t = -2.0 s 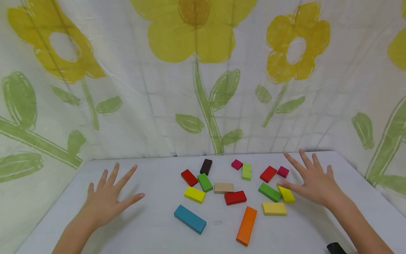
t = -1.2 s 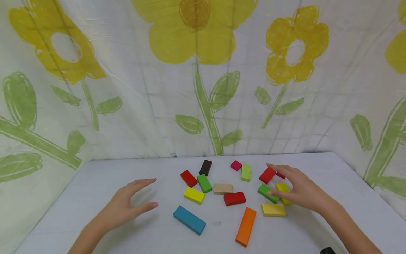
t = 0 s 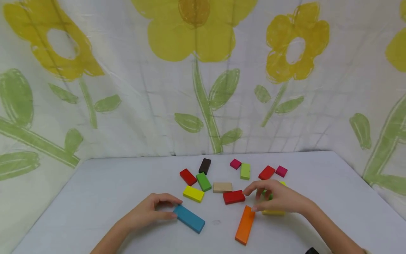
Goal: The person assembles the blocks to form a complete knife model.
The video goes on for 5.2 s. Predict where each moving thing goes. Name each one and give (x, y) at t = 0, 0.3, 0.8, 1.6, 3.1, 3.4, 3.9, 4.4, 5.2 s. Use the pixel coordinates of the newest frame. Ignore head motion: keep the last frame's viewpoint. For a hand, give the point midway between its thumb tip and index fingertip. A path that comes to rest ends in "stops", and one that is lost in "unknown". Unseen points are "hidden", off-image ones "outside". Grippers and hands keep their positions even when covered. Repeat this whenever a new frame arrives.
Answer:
long blue block: (189, 219) (189, 219) (188, 218) (189, 213) (189, 206) stops
long orange block: (246, 225) (245, 225) (245, 224) (236, 210) (227, 201) (223, 205) stops
red block: (234, 197) (234, 197) (234, 197) (234, 197) (227, 189) stops
right hand: (246, 202) (245, 212) (245, 214) (239, 208) (230, 202) (227, 205) (224, 204) (223, 204) (224, 201)

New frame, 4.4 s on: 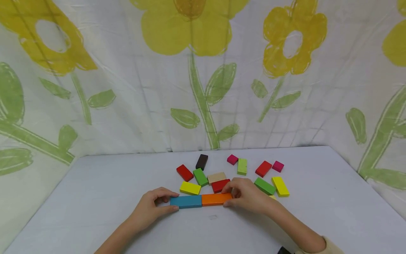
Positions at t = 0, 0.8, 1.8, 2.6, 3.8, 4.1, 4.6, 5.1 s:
red block: (221, 186) (221, 186) (224, 186) (241, 190) (243, 197) stops
right hand: (220, 200) (221, 197) (221, 187) (238, 191) (240, 197) stops

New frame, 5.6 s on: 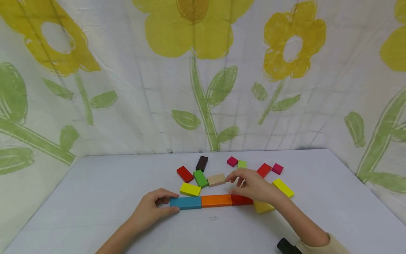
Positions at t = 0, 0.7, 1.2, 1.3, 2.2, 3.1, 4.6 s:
bright yellow block: (190, 190) (190, 190) (190, 189) (190, 189) (207, 180) (245, 179) (265, 193)
right hand: (225, 187) (189, 187) (185, 191) (185, 190) (202, 181) (240, 180) (260, 194)

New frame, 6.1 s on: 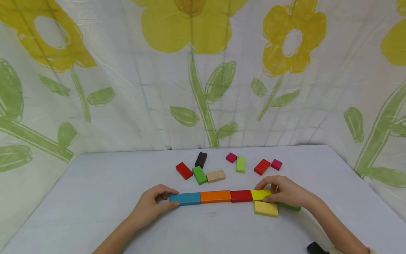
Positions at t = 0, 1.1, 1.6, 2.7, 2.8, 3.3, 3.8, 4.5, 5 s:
green block: (290, 206) (290, 206) (290, 206) (290, 206) (290, 206) (290, 206) (290, 206) (285, 200) (282, 191)
bright yellow block: (285, 183) (285, 183) (285, 183) (285, 183) (285, 183) (285, 183) (285, 183) (285, 183) (280, 177)
left hand: (176, 198) (176, 199) (176, 199) (181, 198) (183, 197) (193, 198) stops
right hand: (256, 196) (245, 197) (245, 196) (245, 194) (247, 193) (265, 186) (283, 197) (282, 200) (279, 191)

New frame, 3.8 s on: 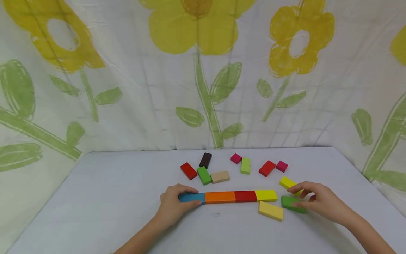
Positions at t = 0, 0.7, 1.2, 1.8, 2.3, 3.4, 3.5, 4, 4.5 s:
green block: (293, 204) (292, 201) (288, 192) (285, 192) (285, 194) stops
bright yellow block: (290, 186) (290, 186) (285, 178) (282, 175) stops
right hand: (288, 199) (287, 202) (284, 193) (281, 193) (281, 195) (281, 195) (281, 195) (273, 203) (267, 211)

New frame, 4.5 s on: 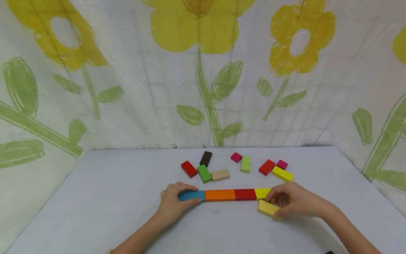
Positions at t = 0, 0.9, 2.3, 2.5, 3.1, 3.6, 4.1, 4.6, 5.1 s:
pale yellow block: (270, 210) (263, 213) (230, 202) (229, 203) (228, 206) stops
right hand: (267, 209) (257, 214) (224, 201) (222, 203) (221, 207) (222, 207) (221, 206) (228, 194) (223, 200)

